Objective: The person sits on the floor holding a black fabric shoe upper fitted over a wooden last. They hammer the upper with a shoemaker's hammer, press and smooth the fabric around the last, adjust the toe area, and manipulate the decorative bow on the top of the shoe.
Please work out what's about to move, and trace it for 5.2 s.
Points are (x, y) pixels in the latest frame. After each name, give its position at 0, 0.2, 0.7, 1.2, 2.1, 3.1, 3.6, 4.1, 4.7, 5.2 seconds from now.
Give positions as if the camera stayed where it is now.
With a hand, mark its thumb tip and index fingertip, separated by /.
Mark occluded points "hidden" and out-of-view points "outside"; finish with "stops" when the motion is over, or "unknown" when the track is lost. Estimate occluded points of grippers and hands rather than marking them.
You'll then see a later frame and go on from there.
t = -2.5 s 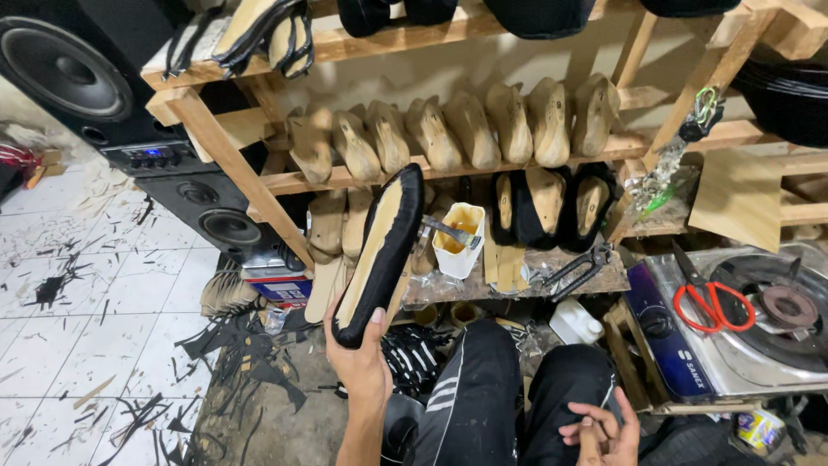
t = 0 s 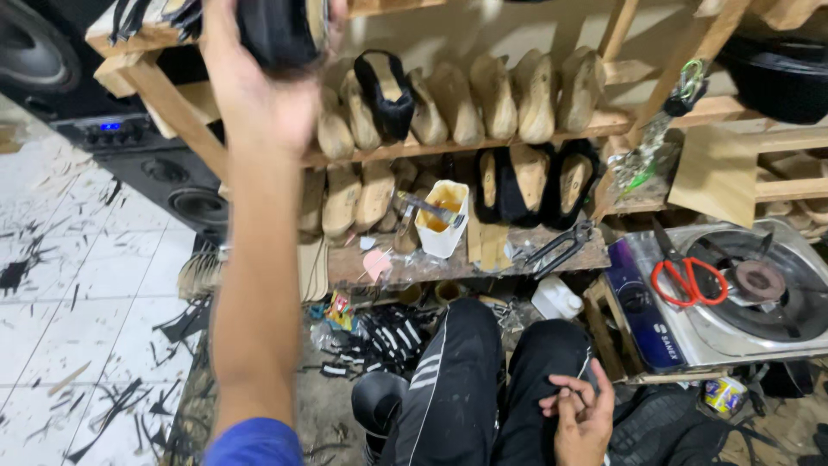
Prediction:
black shoe on wooden last marked 9: (282, 32) (386, 133) (501, 340) (445, 449) (440, 415) (433, 449) stops
black decorative bow strap: hidden hidden hidden hidden (365, 361) (483, 362) (477, 362) (467, 384) (453, 397) (457, 402)
left hand: (233, 24)/(296, 1) (319, 176)/(375, 156) (468, 390)/(475, 356) (450, 465)/(422, 418) (375, 344)/(370, 340) (439, 397)/(445, 385) (435, 361)/(451, 354) (424, 369)/(435, 361) (417, 387)/(417, 389) (420, 393)/(422, 393)
right hand: (567, 390)/(596, 362) (567, 391)/(593, 363) (584, 370)/(628, 333) (468, 439)/(519, 390) outside/(502, 409) (508, 352)/(572, 303) (518, 363)/(559, 324) (507, 391)/(521, 338) (487, 398)/(504, 361) (492, 403)/(507, 371)

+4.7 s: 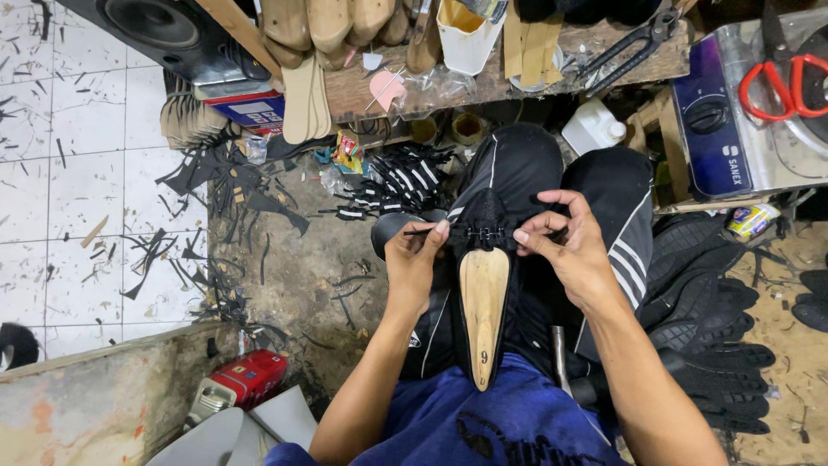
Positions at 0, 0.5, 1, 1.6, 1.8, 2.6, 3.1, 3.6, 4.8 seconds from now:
black shoe on wooden last marked 9: (484, 291) (484, 291) (484, 291) (484, 291) (484, 291) (484, 291) (484, 291) (484, 291) (482, 315)
black decorative bow strap: (483, 234) (486, 239) (487, 251) (491, 258) (492, 259) (496, 260) (497, 261) (486, 265) (457, 285)
left hand: (444, 227)/(443, 228) (447, 232)/(448, 232) (444, 241)/(446, 240) (446, 246)/(447, 245) (447, 247)/(449, 246) (446, 242)/(445, 255) (448, 242)/(446, 257) (442, 243)/(441, 257) (457, 250)/(479, 254)
right hand: (520, 234)/(540, 197) (525, 239)/(542, 207) (527, 251)/(540, 213) (532, 254)/(549, 216) (533, 255)/(552, 218) (545, 255)/(560, 223) (547, 257)/(566, 230) (540, 266)/(566, 238) (499, 306)/(536, 263)

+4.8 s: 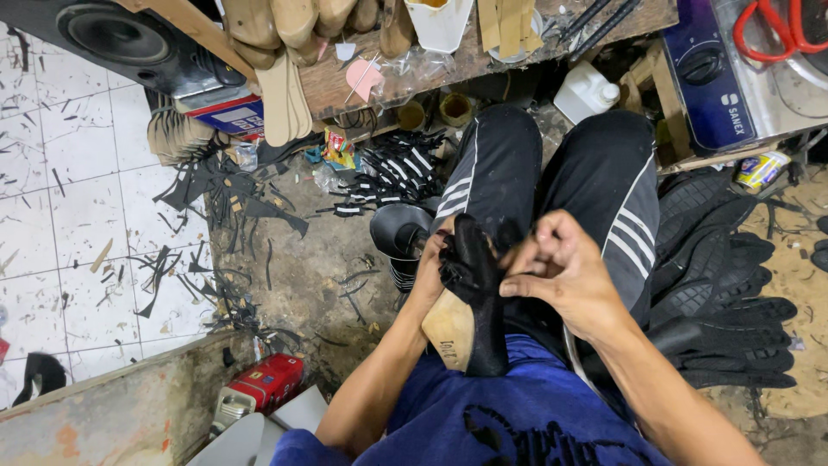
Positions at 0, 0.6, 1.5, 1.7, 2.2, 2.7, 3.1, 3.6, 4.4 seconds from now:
black shoe on wooden last marked 9: (468, 304) (473, 300) (528, 290) (537, 293) (542, 296) (556, 298) (556, 301) (585, 270) (551, 149)
black decorative bow strap: (455, 272) (461, 269) (534, 233) (538, 235) (550, 252) (579, 274) (583, 296) (585, 268) (593, 152)
left hand: (453, 236)/(475, 237) (481, 227)/(507, 242) (498, 216)/(496, 228) (506, 231)/(503, 239) (497, 244)/(500, 248) (546, 271)/(540, 253) (555, 290)/(572, 238) (582, 313)/(569, 245) (538, 188)/(587, 108)
right hand: (500, 288)/(533, 240) (505, 281)/(475, 174) (532, 184)/(529, 155) (540, 181)/(542, 151) (542, 183)/(556, 156) (573, 198)/(586, 175) (571, 217)/(575, 194) (631, 186)/(643, 155) (626, 380)/(589, 300)

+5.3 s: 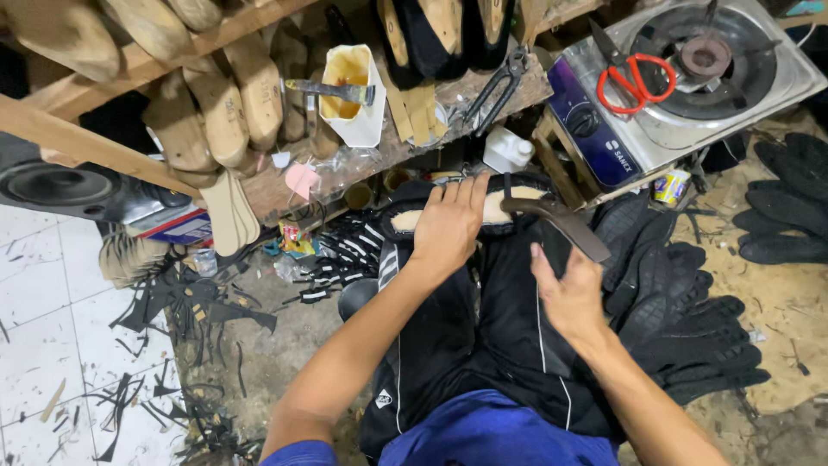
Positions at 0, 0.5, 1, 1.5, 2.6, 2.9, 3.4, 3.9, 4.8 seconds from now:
black shoe on wooden last marked 9: (472, 207) (496, 238) (495, 260) (470, 263) (451, 250) (451, 250) (451, 250) (450, 249) (476, 199)
black decorative bow strap: (507, 190) (485, 195) (484, 213) (444, 209) (520, 243) (520, 243) (520, 243) (518, 248) hidden
shoemaker's hammer with black handle: (564, 229) (517, 386) stops
tan cardboard strip: hidden hidden (405, 118) (405, 118) (405, 118) (410, 112) (426, 119) (521, 180) (471, 203)
left hand: (473, 233)/(486, 169) (497, 249)/(499, 199) (476, 259)/(439, 209) (374, 198)/(449, 174) (455, 158)/(453, 153) (410, 122)/(398, 116) (433, 178)/(435, 161) (426, 271)/(404, 232) (401, 212)/(411, 200)
right hand: (539, 254)/(552, 227) (534, 368)/(578, 291) (492, 334)/(557, 286) (500, 323)/(508, 268) (537, 229)/(545, 198) (497, 222)/(496, 195) (454, 128)/(453, 93) (543, 146)/(529, 131) (504, 194)/(506, 189)

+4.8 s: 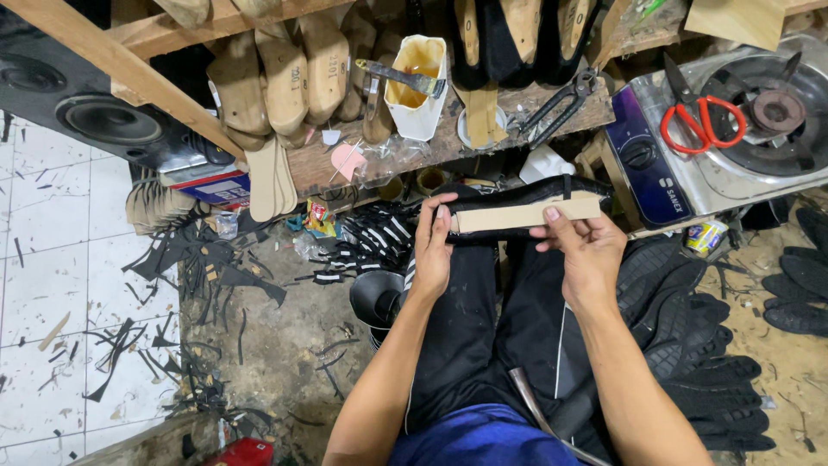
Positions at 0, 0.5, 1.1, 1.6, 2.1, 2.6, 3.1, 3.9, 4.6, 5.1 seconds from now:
shoemaker's hammer with black handle: (541, 412) (541, 412) (541, 412) (578, 311) (547, 234) (606, 238) (664, 264) (744, 284) (553, 262) (519, 242)
left hand: (443, 210)/(454, 201) (471, 220)/(457, 200) (470, 216)/(455, 193) (473, 212)/(455, 194) (474, 210)/(457, 191) (474, 211)/(457, 190) (474, 208)/(457, 188) (474, 206)/(460, 187) (447, 200)/(462, 192) (448, 200)/(465, 194)
right hand: (553, 212)/(555, 207) (556, 210)/(561, 203) (612, 411)/(579, 356) (573, 345)/(577, 318) (537, 271)/(542, 267) (576, 266)/(585, 255) (595, 259)/(600, 257) (637, 256)/(653, 247) (524, 266)/(532, 263) (503, 268)/(510, 252)

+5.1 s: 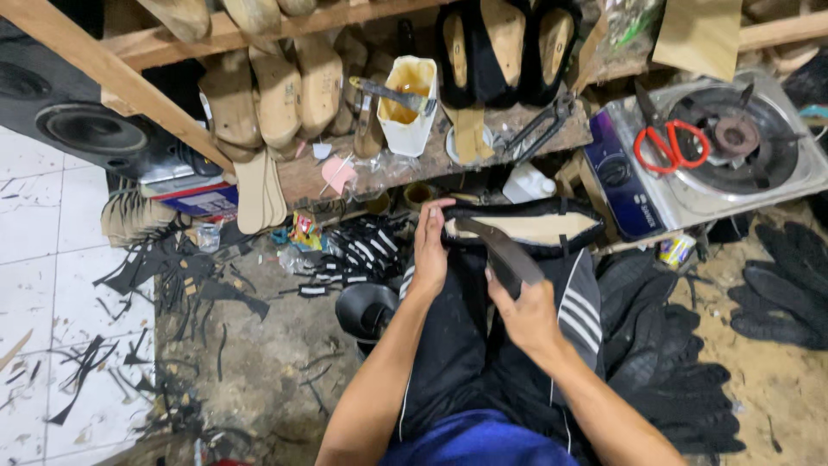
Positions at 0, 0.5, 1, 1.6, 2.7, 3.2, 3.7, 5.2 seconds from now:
black shoe on wooden last marked 9: (521, 228) (514, 227) (561, 271) (513, 288) (533, 288) stops
black decorative bow strap: hidden hidden (581, 213) (509, 244) (535, 240) (536, 241) (536, 245) (526, 237)
shoemaker's hammer with black handle: (507, 254) (558, 418) (618, 404) stops
left hand: (437, 214)/(453, 208) (482, 254)/(490, 200) (521, 299)/(540, 262) (464, 181)/(548, 203) (494, 230)/(488, 231) (496, 234)/(486, 238) (493, 236)/(485, 242) (505, 268)/(492, 263)
right hand: (490, 280)/(497, 264) (578, 418)/(584, 387) (523, 354)/(566, 308) (496, 364)/(546, 322) (508, 361)/(568, 324) (508, 361)/(568, 323) (506, 363)/(569, 325) (507, 364)/(574, 318)

